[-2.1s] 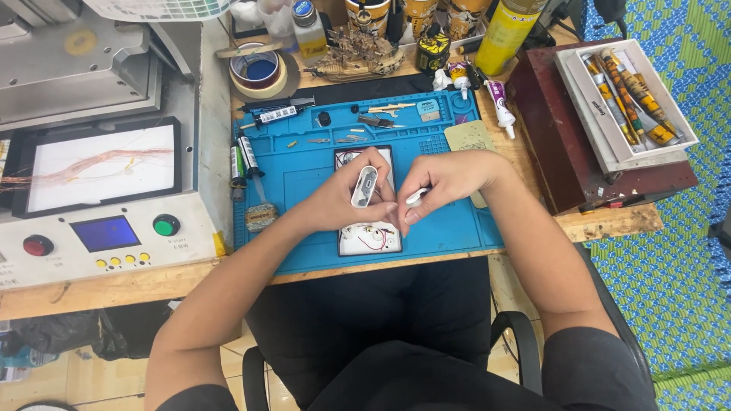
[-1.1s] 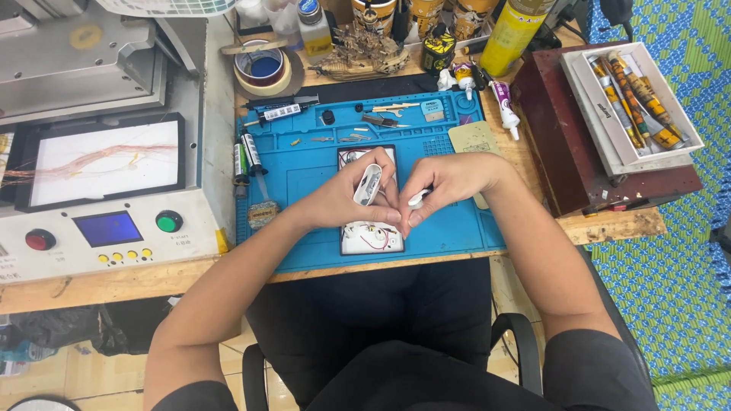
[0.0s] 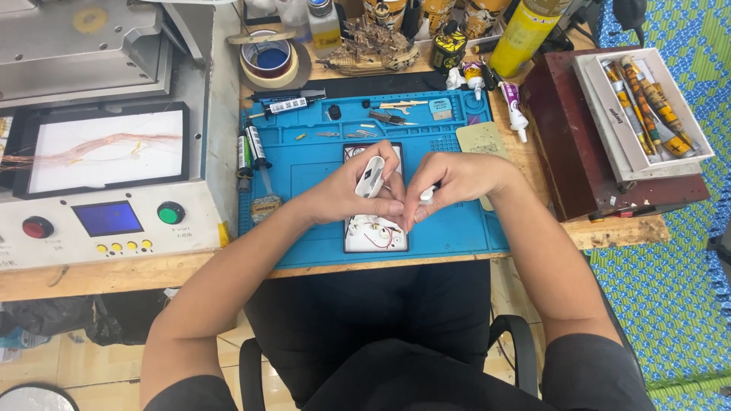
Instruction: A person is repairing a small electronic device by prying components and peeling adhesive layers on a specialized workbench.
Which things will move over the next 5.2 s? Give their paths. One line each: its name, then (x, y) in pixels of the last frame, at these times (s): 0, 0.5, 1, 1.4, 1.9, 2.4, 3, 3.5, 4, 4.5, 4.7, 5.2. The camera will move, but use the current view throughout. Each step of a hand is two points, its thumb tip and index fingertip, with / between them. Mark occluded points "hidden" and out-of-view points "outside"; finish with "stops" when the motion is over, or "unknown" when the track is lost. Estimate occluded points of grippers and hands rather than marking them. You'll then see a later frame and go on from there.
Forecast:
white plastic device casing: (370, 177) (369, 175) (370, 173) (370, 172) (369, 172) (370, 172) (367, 170) (369, 170) (370, 169) (368, 166) (359, 151) (357, 153)
thin white-tipped hand tool: (428, 194) (429, 192) (427, 190) (429, 189) (428, 188) (428, 188) (427, 185) (424, 187) (426, 185) (425, 182) (420, 168) (405, 146)
left hand: (402, 207)/(389, 177) (401, 203)/(387, 173) (401, 203)/(388, 171) (402, 202)/(388, 171) (400, 200)/(386, 172) (402, 200)/(388, 170) (400, 197)/(384, 168) (403, 206)/(387, 169) (403, 204)/(387, 169) (403, 194)/(386, 164) (399, 169)/(379, 146) (380, 147)/(368, 141)
right hand: (409, 222)/(399, 226) (409, 217)/(399, 222) (405, 216)/(397, 221) (406, 217)/(398, 220) (406, 215)/(399, 218) (402, 214)/(394, 216) (404, 212)/(398, 216) (405, 216)/(397, 216) (404, 211)/(398, 214) (402, 208)/(395, 210) (396, 180)/(391, 183) (385, 150)/(375, 157)

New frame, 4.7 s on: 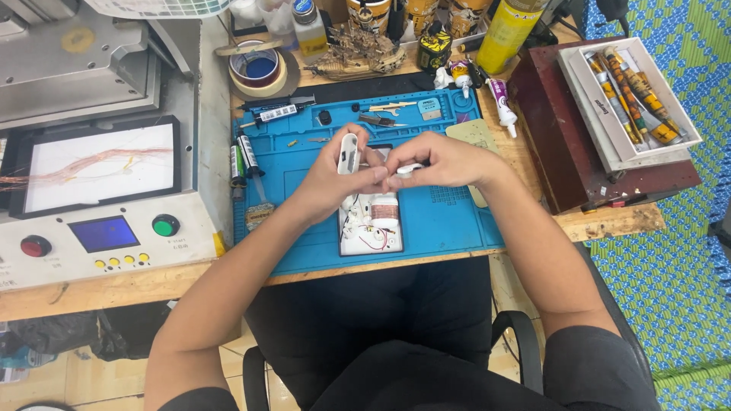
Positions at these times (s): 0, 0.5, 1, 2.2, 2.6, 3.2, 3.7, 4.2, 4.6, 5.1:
white plastic device casing: (348, 155) (346, 157) (353, 164) (355, 163) (361, 164) (354, 160) (355, 164) (360, 169) (355, 166) (346, 157)
thin white-tipped hand tool: (409, 169) (393, 148) (401, 139) (400, 163) (385, 162) (388, 156) (388, 157) stops
left hand: (388, 171)/(368, 150) (368, 151)/(356, 146) (379, 153)/(368, 152) (375, 155)/(366, 156) (365, 161)/(372, 158) (365, 155)/(367, 154) (367, 158)/(365, 159) (370, 161)/(375, 162) (372, 157)/(368, 158) (375, 157)/(360, 148)
right hand: (385, 182)/(381, 186) (374, 153)/(364, 160) (385, 147)/(376, 157) (395, 160)/(373, 158) (387, 163)/(377, 163) stops

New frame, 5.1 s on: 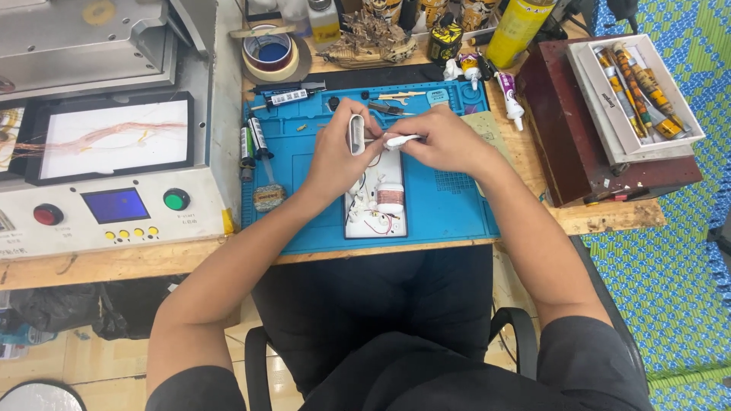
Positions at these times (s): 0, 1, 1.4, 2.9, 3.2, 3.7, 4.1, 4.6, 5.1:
white plastic device casing: (356, 135) (357, 150) (363, 157) (366, 164) (364, 158) (364, 154) (365, 150) stops
thin white-tipped hand tool: (402, 140) (418, 129) (415, 125) (421, 139) (422, 140) (418, 150) stops
left hand: (385, 137)/(370, 125) (390, 141)/(367, 141) (390, 143)/(377, 151) (397, 158)/(380, 157) (398, 157)/(380, 149) (399, 164)/(382, 148) (398, 161)/(379, 145) stops
right hand: (397, 141)/(386, 144) (390, 132)/(393, 151) (392, 129)/(420, 154) (396, 146)/(400, 164) (402, 148)/(407, 165) (397, 161)/(420, 177) (396, 159)/(399, 175) (397, 159)/(393, 171) (395, 157)/(392, 171)

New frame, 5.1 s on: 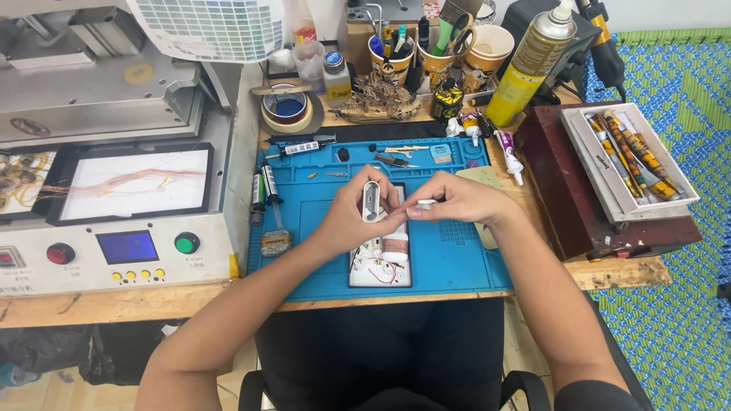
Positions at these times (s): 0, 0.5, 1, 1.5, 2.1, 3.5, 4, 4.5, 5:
white plastic device casing: (371, 201) (370, 200) (366, 196) (368, 198) (367, 193) (373, 204) (375, 217) (371, 210) (371, 210)
thin white-tipped hand tool: (425, 203) (425, 203) (426, 202) (425, 205) (427, 204) (420, 186) (434, 191) (443, 181) (447, 179)
left hand: (405, 215)/(384, 198) (402, 212)/(383, 197) (405, 211)/(381, 191) (406, 214)/(383, 191) (404, 211)/(380, 189) (399, 198)/(386, 197) (403, 211)/(391, 210) (401, 206)/(385, 205) (403, 205)/(386, 203)
right hand: (403, 212)/(399, 225) (401, 211)/(395, 224) (404, 213)/(394, 221) (402, 214)/(394, 224) (402, 212)/(391, 221) (402, 195)/(406, 217) (407, 203)/(401, 219) (409, 195)/(396, 204) (409, 190)/(404, 208)

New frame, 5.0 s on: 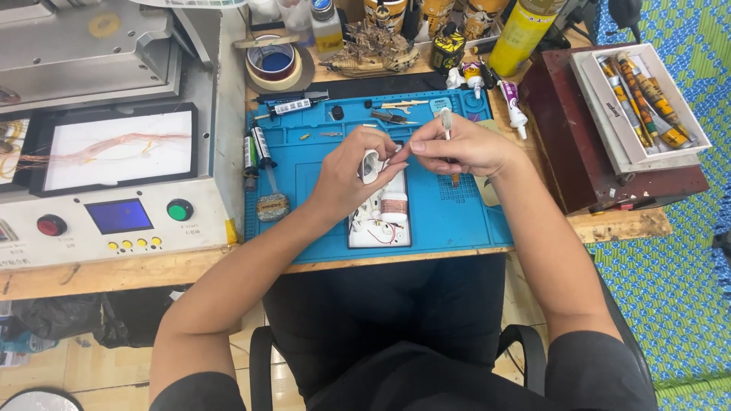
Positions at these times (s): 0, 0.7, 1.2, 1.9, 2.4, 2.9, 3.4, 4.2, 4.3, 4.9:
white plastic device casing: (369, 167) (373, 169) (374, 167) (364, 151) (366, 152) (365, 151) (361, 147) (360, 147) (361, 146) (366, 152)
thin white-tipped hand tool: (448, 131) (443, 132) (442, 133) (440, 131) (439, 134) (438, 136) (436, 136) (411, 145) (414, 143) (425, 155)
left hand: (402, 161)/(384, 158) (401, 163)/(385, 163) (404, 165)/(387, 162) (400, 160)/(373, 143) (405, 166)/(382, 145) (400, 162)/(379, 146) (398, 158)/(379, 143) (387, 147)/(373, 139) (390, 149)/(377, 140) (393, 165)/(385, 148)
right hand: (408, 144)/(403, 164) (407, 149)/(403, 165) (407, 151)/(397, 162) (406, 148)/(398, 163) (407, 154)/(394, 162) (405, 157)/(393, 168) (401, 161)/(387, 166) (388, 162)/(417, 183) (383, 161)/(416, 183) (400, 178)/(391, 189)

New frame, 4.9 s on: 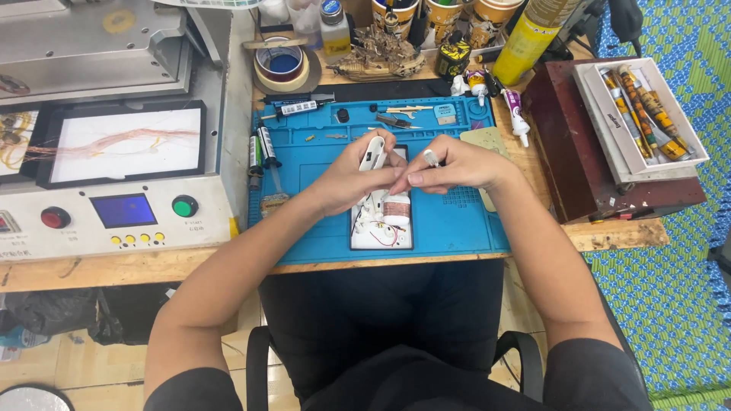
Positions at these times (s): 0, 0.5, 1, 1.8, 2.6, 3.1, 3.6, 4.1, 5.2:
thin white-tipped hand tool: (432, 160) (432, 166) (429, 166) (444, 116) (397, 144) (388, 139) (386, 157) (384, 152) (386, 151)
left hand: (399, 168)/(392, 151) (404, 175)/(392, 154) (402, 172)/(389, 152) (383, 157)/(381, 142) (391, 167)/(391, 143) stops
right hand: (406, 182)/(397, 192) (406, 187)/(401, 198) (404, 186)/(399, 195) (417, 116)/(407, 118) (399, 141)/(411, 159) (395, 137)/(412, 157) (391, 153)/(414, 172) stops

